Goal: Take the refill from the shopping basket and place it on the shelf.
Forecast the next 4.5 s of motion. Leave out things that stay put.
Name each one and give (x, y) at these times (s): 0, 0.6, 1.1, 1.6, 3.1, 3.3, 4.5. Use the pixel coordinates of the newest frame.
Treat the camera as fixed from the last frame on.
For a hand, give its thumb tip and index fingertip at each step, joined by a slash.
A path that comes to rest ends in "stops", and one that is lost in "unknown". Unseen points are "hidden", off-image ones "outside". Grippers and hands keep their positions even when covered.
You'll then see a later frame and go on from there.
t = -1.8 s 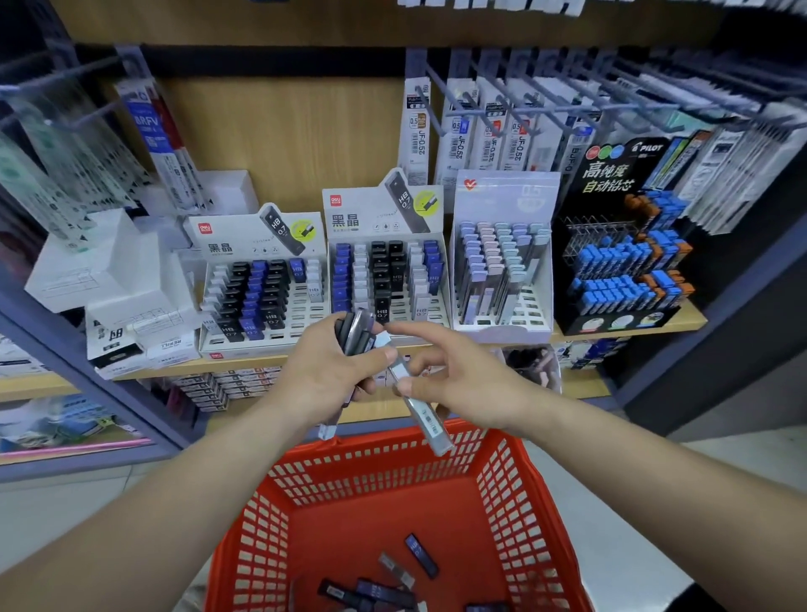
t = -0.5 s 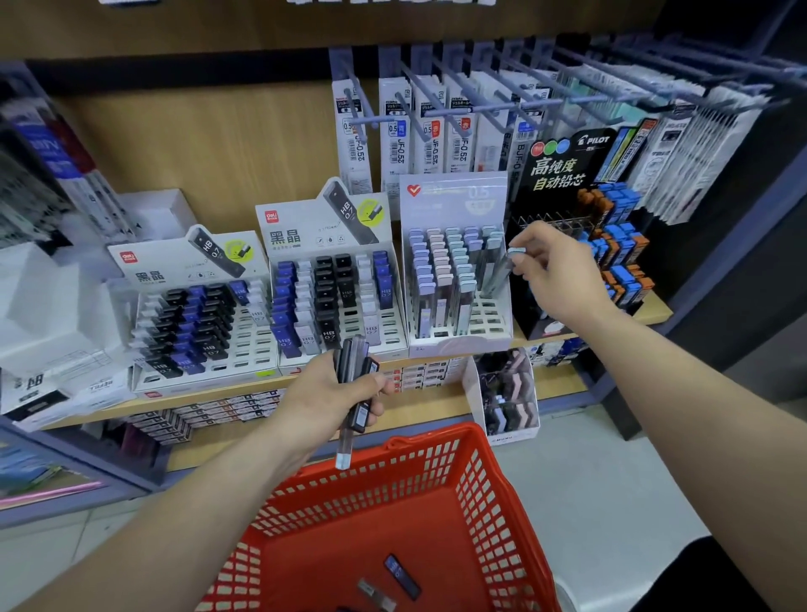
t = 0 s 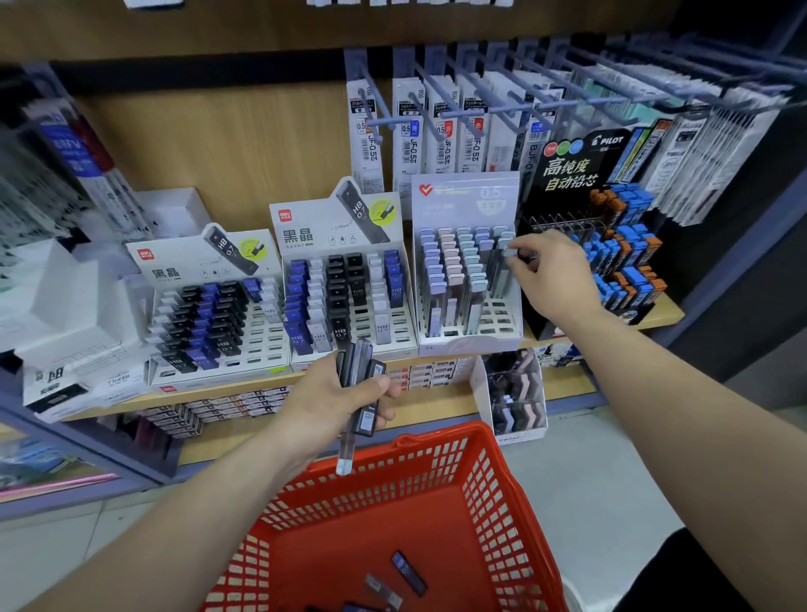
bunch of dark refill cases: (356, 376) (352, 367) (325, 358) (288, 357) (110, 399) (118, 399) (162, 383)
black HB refill case: (368, 406) (370, 404) (379, 351) (336, 367) (218, 356) hidden hidden
long pale-blue refill case: (349, 427) (348, 424) (326, 415) (291, 417) (137, 439) (143, 434) (246, 423)
left hand: (384, 377)/(380, 380) (386, 373)/(388, 376) (355, 363)/(350, 362) (320, 363)/(311, 357) (137, 402)/(143, 396) (149, 400)/(149, 391) (200, 376)/(198, 382)
right hand: (515, 253)/(515, 240) (374, 363)/(381, 362) (384, 339)/(391, 339) (348, 366)/(343, 349) (218, 346)/(212, 346) (153, 332)/(154, 349) (205, 422)/(200, 407)

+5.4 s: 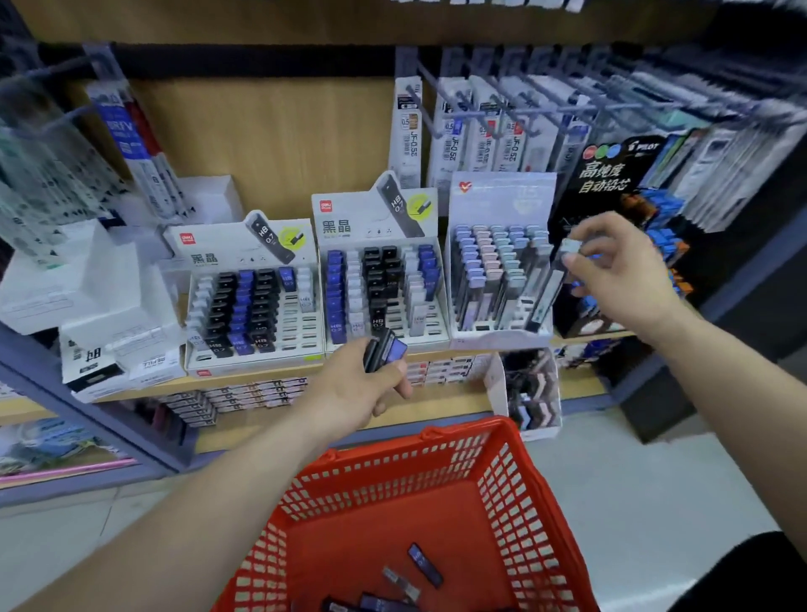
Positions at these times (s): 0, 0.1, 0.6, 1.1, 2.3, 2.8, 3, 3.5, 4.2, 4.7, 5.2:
bunch of dark refill cases: (383, 352) (393, 351) (404, 356) (401, 355) (353, 341) (316, 349) (276, 350) (174, 366) (155, 359) (156, 362) (198, 361)
long pale-blue refill case: (551, 285) (557, 273) (553, 274) (536, 274) (534, 277) (534, 277) (534, 277) hidden hidden hidden hidden
blue HB refill case: (396, 351) (405, 350) (418, 355) (417, 355) (404, 359) (362, 346) (342, 328) (277, 277) (281, 279) (283, 285) hidden
black HB refill case: hidden hidden hidden hidden hidden hidden hidden hidden (171, 348) (171, 349) (216, 349)
left hand: (402, 358)/(400, 363) (412, 358)/(407, 359) (424, 365)/(420, 369) (421, 365)/(417, 368) (381, 339)/(378, 342) (349, 354)/(344, 347) (305, 354)/(304, 347) (186, 366)/(185, 355) (168, 357)/(174, 354) (167, 357)/(179, 350) (218, 353)/(223, 343)
right hand: (566, 250)/(573, 237) (577, 244)/(585, 235) (569, 252)/(573, 245) (558, 257)/(550, 253) (415, 361)/(418, 354) (381, 333)/(372, 332) (359, 328)/(348, 304) (286, 266)/(277, 262) (286, 269)/(278, 263) (282, 276)/(279, 276) (201, 319)/(227, 341)

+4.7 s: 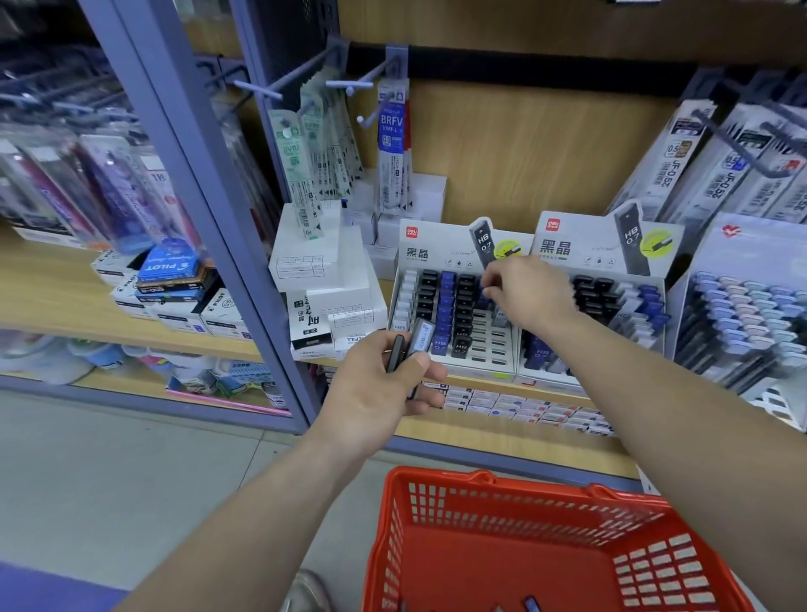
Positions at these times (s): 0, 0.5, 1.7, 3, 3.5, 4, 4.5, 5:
bunch of dark refill cases: (407, 350) (445, 359) hidden hidden hidden hidden hidden hidden
black HB refill case: (420, 341) (463, 352) (515, 335) (503, 353) stops
black HB refill case: hidden hidden (440, 358) (454, 349) (484, 342) (491, 324) (498, 334) (496, 338)
left hand: (420, 348)/(425, 343) (467, 357)/(469, 348) (469, 368)/(459, 338) (469, 362)/(466, 347) (509, 346)/(492, 321) (505, 335)/(499, 318) (474, 366)/(458, 314) (472, 364)/(457, 315)
right hand: (487, 285)/(483, 285) (463, 321)/(481, 348) (520, 326)/(529, 319) (505, 321)/(497, 335) (519, 354)/(522, 346) (511, 315)/(516, 305) (511, 326)/(517, 321) (504, 318)/(504, 320)

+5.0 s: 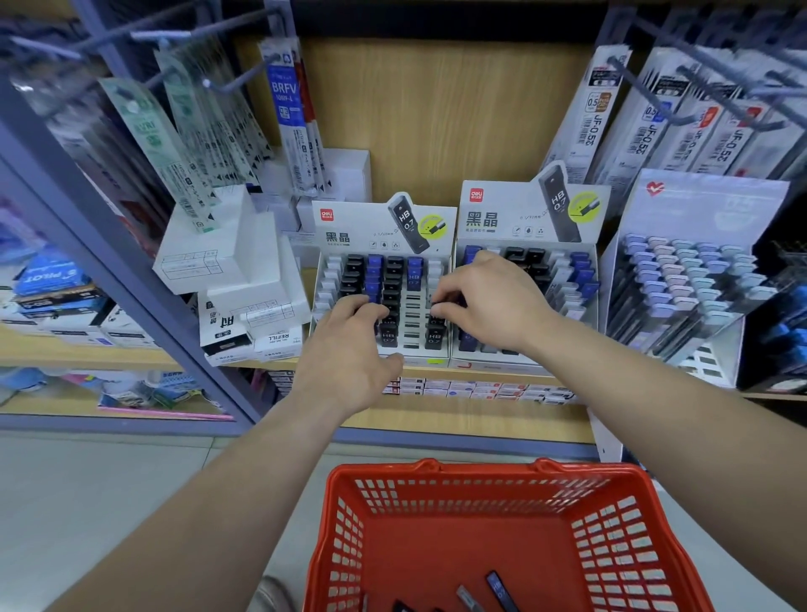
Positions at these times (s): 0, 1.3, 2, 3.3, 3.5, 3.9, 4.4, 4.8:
black HB refill case: (436, 321) (422, 296) hidden hidden hidden hidden hidden hidden
bunch of blue and clear refill cases: hidden hidden outside (453, 546) (455, 555) (440, 540) (451, 546) (447, 542)
blue HB refill case: (501, 592) (501, 592) (485, 586) (471, 571) (460, 562) hidden hidden hidden
short clear grey refill case: (469, 599) (469, 599) (469, 599) hidden hidden (474, 552) (463, 541) (456, 541)
left hand: (398, 353)/(382, 302) outside/(408, 583) outside/(413, 608) (455, 568)/(457, 568) (478, 578)/(467, 571) (445, 540)/(429, 539) (453, 548)/(444, 550) (458, 548)/(446, 545)
right hand: (428, 301)/(431, 303) outside/(528, 582) outside/(479, 566) (477, 557)/(473, 548) (468, 555)/(471, 547) (472, 563)/(485, 557) (471, 551)/(466, 542) (472, 564)/(463, 551)

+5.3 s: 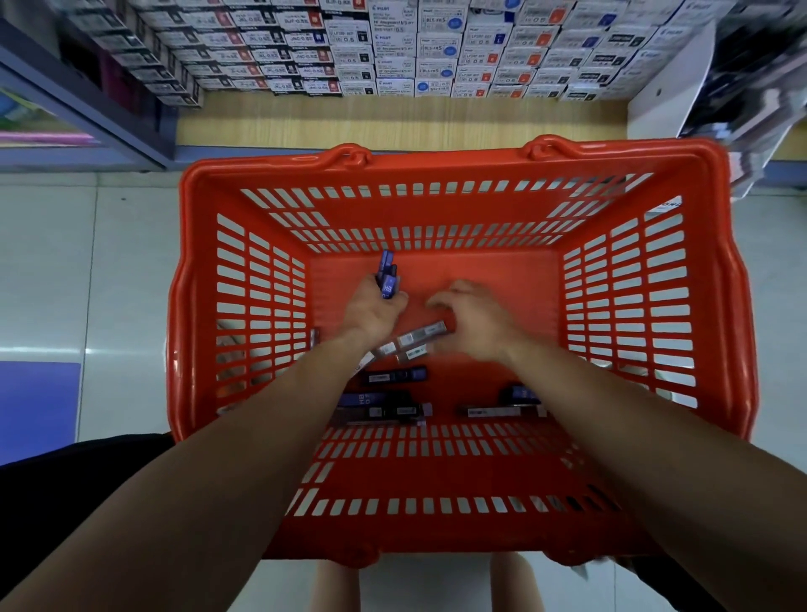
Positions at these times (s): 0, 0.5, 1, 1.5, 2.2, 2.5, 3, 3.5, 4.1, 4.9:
bunch of blue and clear refill cases: (387, 278) (353, 283) (380, 289) (384, 283) (366, 286) (363, 286) (371, 258) hidden hidden hidden
short clear grey refill case: (421, 334) (420, 340) (427, 317) (421, 290) (379, 302) (376, 304) hidden hidden hidden hidden
long pale-blue refill case: (422, 350) (421, 326) (437, 310) (447, 328) (385, 335) (372, 336) (368, 305) (284, 286) (377, 25) outside
dark blue HB 0.5 refill case: (396, 375) (396, 375) (396, 375) (396, 375) (388, 376) (396, 364) (424, 310) hidden hidden hidden
left hand: (403, 290)/(396, 290) (376, 300)/(363, 291) (402, 308)/(390, 301) (410, 293)/(404, 294) (395, 298)/(376, 294) (389, 302)/(377, 300) (405, 290)/(382, 281) (411, 291)/(320, 212) unknown
right hand: (427, 346)/(426, 308) (436, 333)/(434, 318) (441, 326)/(449, 306) (427, 300)/(437, 302) (401, 370)/(403, 355) (414, 359)/(410, 340) (447, 293)/(444, 293) unknown

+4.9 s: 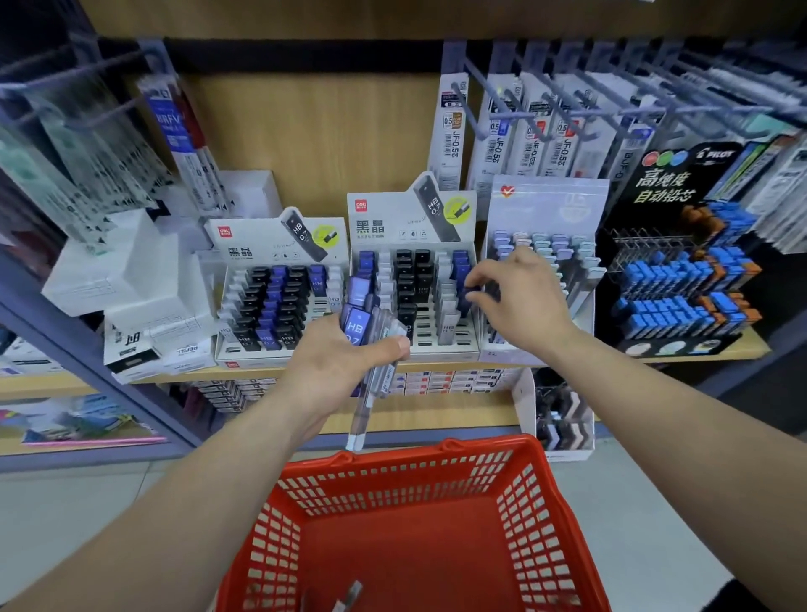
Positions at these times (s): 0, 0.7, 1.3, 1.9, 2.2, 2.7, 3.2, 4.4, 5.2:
bunch of blue and clear refill cases: (366, 323) (356, 323) (370, 334) (375, 336) (369, 337) (296, 342) (213, 342) (230, 337) (272, 333)
short clear grey refill case: hidden (382, 365) (411, 372) (431, 337) (458, 314) (409, 283) (332, 299) hidden hidden
long pale-blue refill case: (367, 404) (357, 405) (372, 415) (372, 415) (368, 415) (295, 422) (222, 426) (241, 419) (365, 345)
left hand: (406, 339)/(399, 342) (397, 340)/(389, 340) (416, 354)/(406, 346) (413, 364)/(398, 354) (406, 363)/(390, 355) (336, 364)/(323, 366) (261, 357)/(253, 361) (276, 353)/(266, 357) (322, 361)/(296, 363)
right hand: (467, 297)/(469, 286) (471, 286)/(465, 268) (416, 331)/(413, 340) (433, 329)/(442, 302) (477, 294)/(478, 284) (433, 269)/(433, 259) (337, 285)/(334, 280) (289, 294)/(284, 309) (408, 288)/(411, 307)

